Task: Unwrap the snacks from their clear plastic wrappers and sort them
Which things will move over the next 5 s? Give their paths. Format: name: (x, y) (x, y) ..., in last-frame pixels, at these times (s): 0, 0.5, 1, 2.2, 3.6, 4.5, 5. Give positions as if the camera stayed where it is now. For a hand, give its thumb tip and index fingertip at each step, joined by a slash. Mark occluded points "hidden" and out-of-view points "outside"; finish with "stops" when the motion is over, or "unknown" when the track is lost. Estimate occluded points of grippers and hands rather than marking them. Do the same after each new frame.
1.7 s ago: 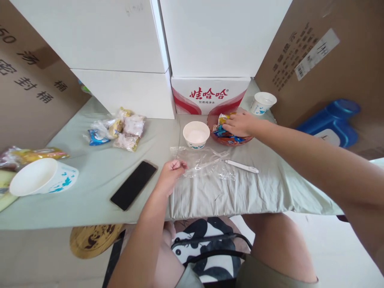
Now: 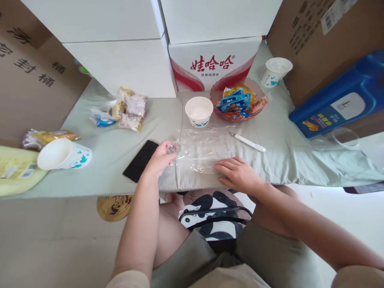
clear plastic wrapper: (203, 150) (211, 158) (217, 158) (217, 175) (213, 172) (211, 168) (221, 162)
left hand: (175, 158)/(171, 150) (194, 181)/(197, 172) (190, 158)/(191, 156) (230, 154)/(227, 146) (219, 143)/(210, 141) (206, 148)/(202, 141) (205, 182)/(196, 164)
right hand: (219, 179)/(212, 170) (240, 171)/(239, 174) (250, 163)/(250, 169) (240, 182)/(242, 188) (241, 181)/(243, 186) (240, 181)/(243, 186) (251, 169)/(255, 180)

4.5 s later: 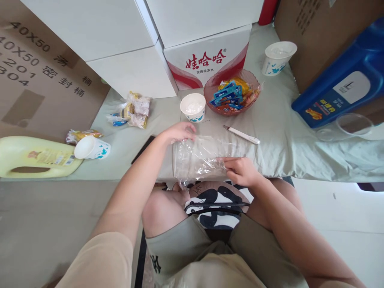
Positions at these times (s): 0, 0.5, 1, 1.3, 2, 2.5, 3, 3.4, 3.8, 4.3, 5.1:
clear plastic wrapper: (201, 160) (207, 153) (212, 151) (213, 156) (209, 154) (207, 161) (211, 169) (209, 164) (216, 160) (211, 158) (204, 146)
left hand: (196, 141)/(194, 136) (190, 170)/(186, 156) (187, 150)/(184, 151) (189, 155)/(185, 148) (183, 144)/(182, 138) (193, 149)/(193, 138) (197, 146)/(197, 138) (199, 142)/(197, 136) (203, 146)/(199, 134) (196, 141)/(192, 133) (199, 137)/(195, 137)
right hand: (228, 173)/(231, 177) (234, 160)/(238, 171) (241, 147)/(240, 153) (244, 147)/(243, 148) (239, 158)/(241, 147) (232, 181)/(221, 173) (213, 152)/(211, 151) (212, 146)/(212, 147) (224, 139)/(223, 136) (216, 142)/(221, 131) (211, 134)/(214, 137)

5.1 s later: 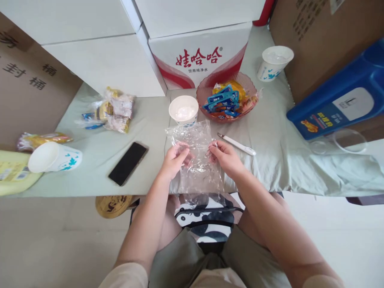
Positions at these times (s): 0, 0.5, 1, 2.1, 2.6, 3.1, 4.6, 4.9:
clear plastic wrapper: (198, 158) (196, 160) (197, 162) (191, 166) (190, 168) (188, 167) (196, 183) (198, 172)
left hand: (193, 148)/(188, 147) (186, 144)/(182, 144) (192, 151)/(188, 150) (184, 146)/(179, 145) (183, 147)/(179, 146) (182, 147)/(178, 146) (182, 160)/(183, 165) (182, 149)/(186, 152)
right hand: (206, 146)/(209, 148) (212, 148)/(213, 147) (222, 136)/(227, 136) (251, 195)/(244, 191) unknown

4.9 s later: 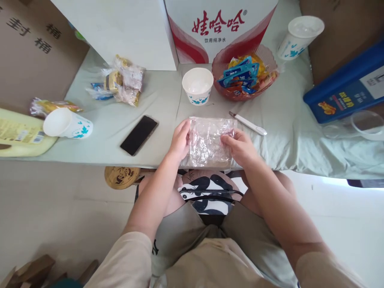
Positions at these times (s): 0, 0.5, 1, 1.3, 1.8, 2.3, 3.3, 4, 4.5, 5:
clear plastic wrapper: (210, 142) (215, 134) (210, 135) (221, 116) (190, 69) (200, 82) (197, 85) stops
yellow snack packet: (128, 96) (128, 96) (128, 96) (128, 96) (128, 96) (127, 96) (122, 95) (216, 116) (211, 120) (194, 112)
clear plastic wrapper: (127, 95) (127, 95) (127, 95) (127, 95) (127, 95) (126, 95) (121, 93) (216, 118) (213, 120) (198, 115)
left hand: (194, 120)/(196, 126) (207, 129)/(204, 129) (200, 133)/(194, 133) (207, 131)/(201, 123) (191, 82)/(191, 76) (201, 79)/(197, 83) (127, 104)/(125, 90) (219, 128)/(212, 111) (210, 126)/(202, 109) (199, 121)/(188, 111)
right hand: (220, 134)/(223, 134) (222, 133)/(219, 129) (221, 136)/(225, 128) (225, 126)/(226, 129) (227, 116)/(224, 117) (222, 116)/(218, 118) (216, 128)/(214, 128) (221, 119)/(223, 114) (214, 124)/(217, 118) (241, 123)/(238, 122)

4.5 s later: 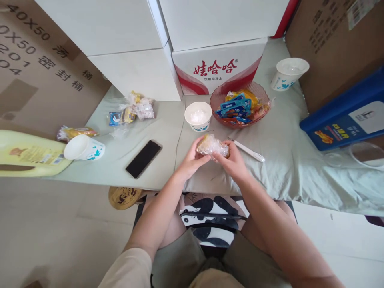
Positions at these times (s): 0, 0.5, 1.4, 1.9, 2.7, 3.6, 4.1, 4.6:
yellow snack packet: (211, 146) (196, 138) (207, 149) (209, 154) (210, 155) (208, 164) (221, 166) hidden
clear plastic wrapper: (212, 147) (199, 141) (206, 147) (203, 152) (207, 155) (205, 176) (202, 170) (211, 172)
left hand: (209, 154)/(202, 136) (200, 147)/(190, 137) (210, 152)/(205, 141) (195, 144)/(193, 145) (189, 150)/(189, 150) (198, 170)/(197, 159) (191, 148)/(189, 149) (191, 145)/(190, 146)
right hand: (212, 152)/(217, 145) (240, 150)/(237, 148) (231, 150)/(228, 141) (218, 158)/(214, 148) (230, 155)/(226, 154) (224, 170)/(218, 157) (225, 170)/(218, 157) unknown

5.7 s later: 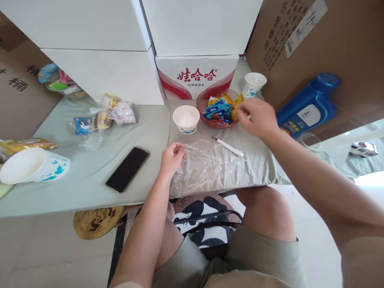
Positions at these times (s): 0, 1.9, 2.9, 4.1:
clear plastic wrapper: (207, 166) (206, 165) (208, 161) (209, 180)
right hand: (235, 117)/(233, 118) (232, 178)/(230, 169) (239, 159)/(238, 149) (214, 171)/(214, 156)

